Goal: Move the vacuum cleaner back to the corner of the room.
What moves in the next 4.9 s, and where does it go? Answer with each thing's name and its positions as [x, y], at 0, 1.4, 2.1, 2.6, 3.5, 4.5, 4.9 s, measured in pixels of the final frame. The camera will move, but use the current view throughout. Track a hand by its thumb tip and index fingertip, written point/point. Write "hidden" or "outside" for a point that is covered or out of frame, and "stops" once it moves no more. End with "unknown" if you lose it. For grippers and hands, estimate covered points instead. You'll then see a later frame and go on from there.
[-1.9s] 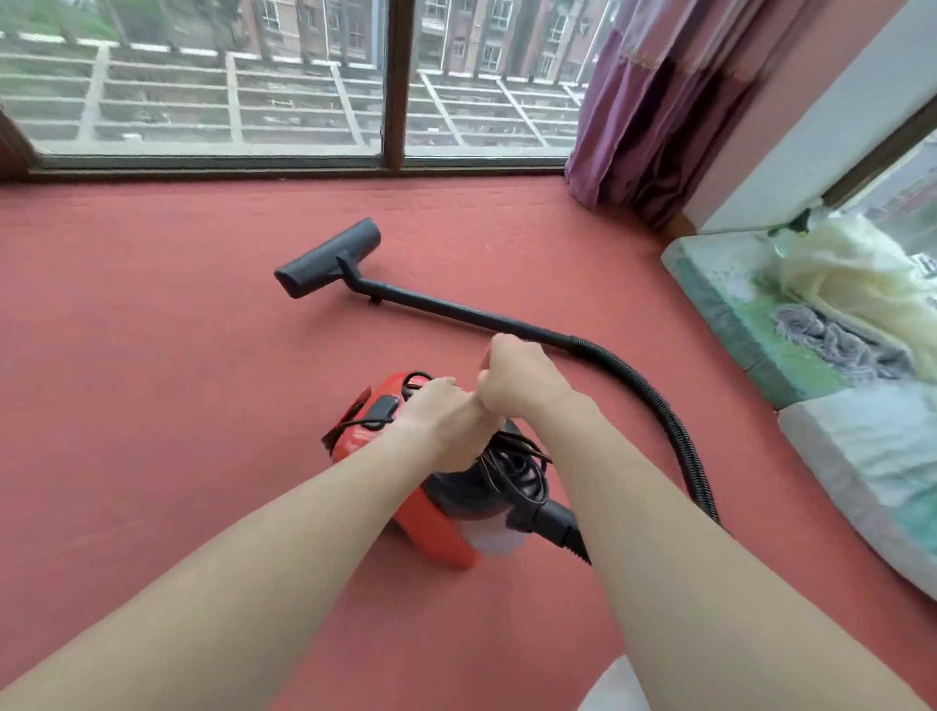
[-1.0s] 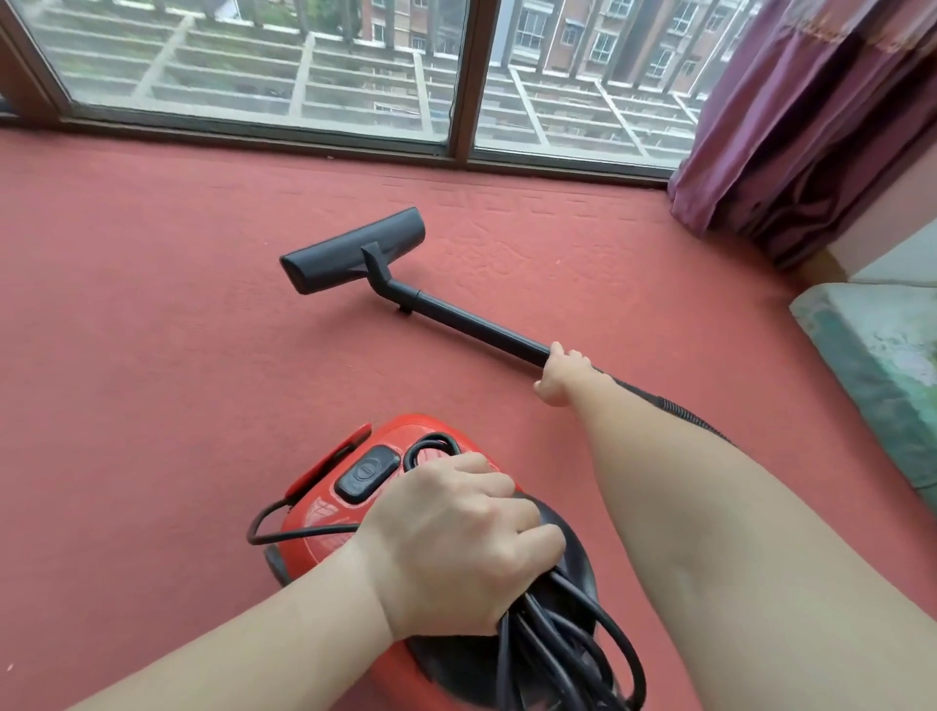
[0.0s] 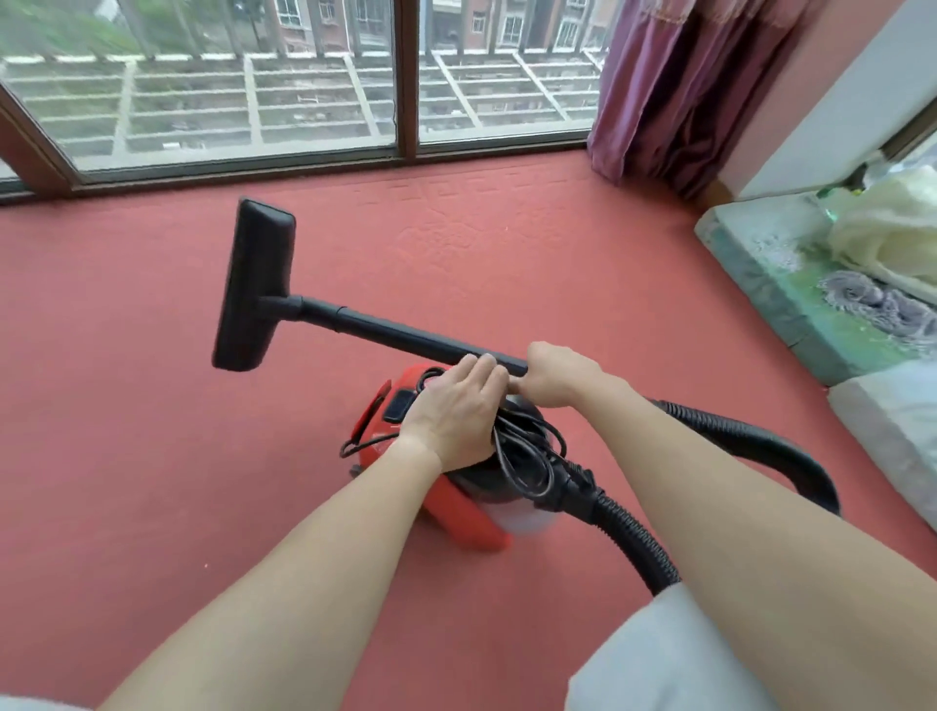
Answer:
red and black canister vacuum cleaner: [461, 466] [437, 471] [92, 584] hidden hidden hidden hidden
black vacuum wand with floor nozzle and hose: [417, 342] [334, 401] hidden hidden hidden hidden hidden
left hand: [486, 410]/[493, 392] [449, 406]/[449, 385] outside unknown
right hand: [503, 377]/[533, 381] [491, 432]/[485, 407] outside unknown

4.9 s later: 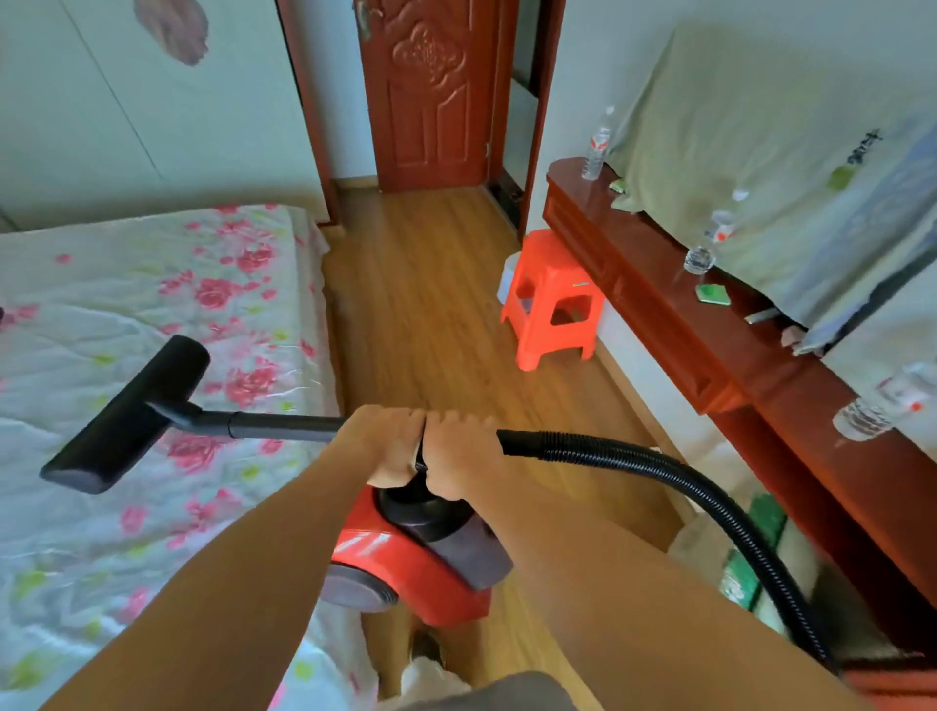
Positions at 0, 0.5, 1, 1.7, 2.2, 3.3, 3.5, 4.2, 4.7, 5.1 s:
red and black canister vacuum cleaner: [413, 545] [403, 375] [407, 257] [374, 174] [386, 125] [419, 87] [420, 89] [414, 128] [408, 167] [405, 173]
black vacuum wand with floor nozzle and hose: [307, 427] [312, 297] [328, 211] [316, 141] [336, 102] [383, 81] [387, 84] [385, 123] [382, 163] [382, 165]
left hand: [416, 462]/[426, 433] [396, 321]/[400, 307] [391, 222]/[391, 213] [364, 150]/[364, 146] [374, 105]/[372, 103] [411, 78]/[409, 78] [415, 81]/[413, 81] [410, 124]/[408, 123] [403, 162]/[401, 160] [404, 165]/[402, 164]
right hand: [433, 467]/[435, 425] [413, 321]/[411, 298] [407, 222]/[401, 206] [376, 151]/[372, 140] [383, 108]/[377, 99] [419, 78]/[414, 74] [422, 79]/[419, 76] [418, 122]/[415, 119] [411, 160]/[408, 157] [411, 167]/[408, 162]

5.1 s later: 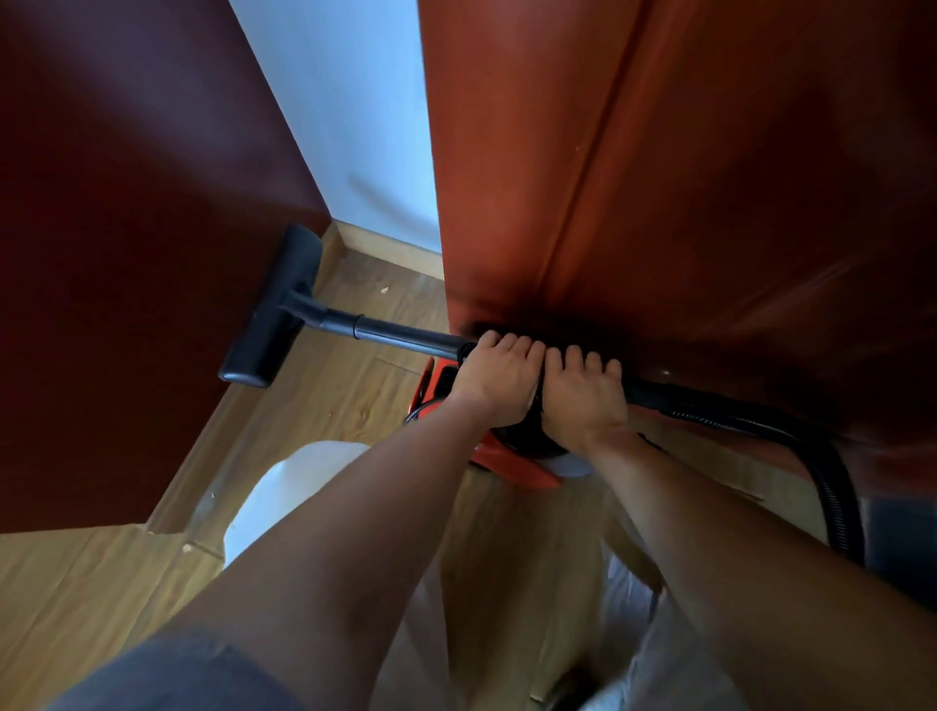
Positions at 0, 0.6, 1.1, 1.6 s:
black vacuum wand with floor nozzle and hose: [427, 342] [437, 356] [438, 346] [483, 331]
left hand: [527, 388]/[528, 365] [530, 416]/[532, 355] [529, 405]/[529, 351] [513, 429]/[531, 372]
right hand: [552, 411]/[560, 376] [519, 422]/[544, 354] [550, 358]/[550, 343] [582, 358]/[572, 341]

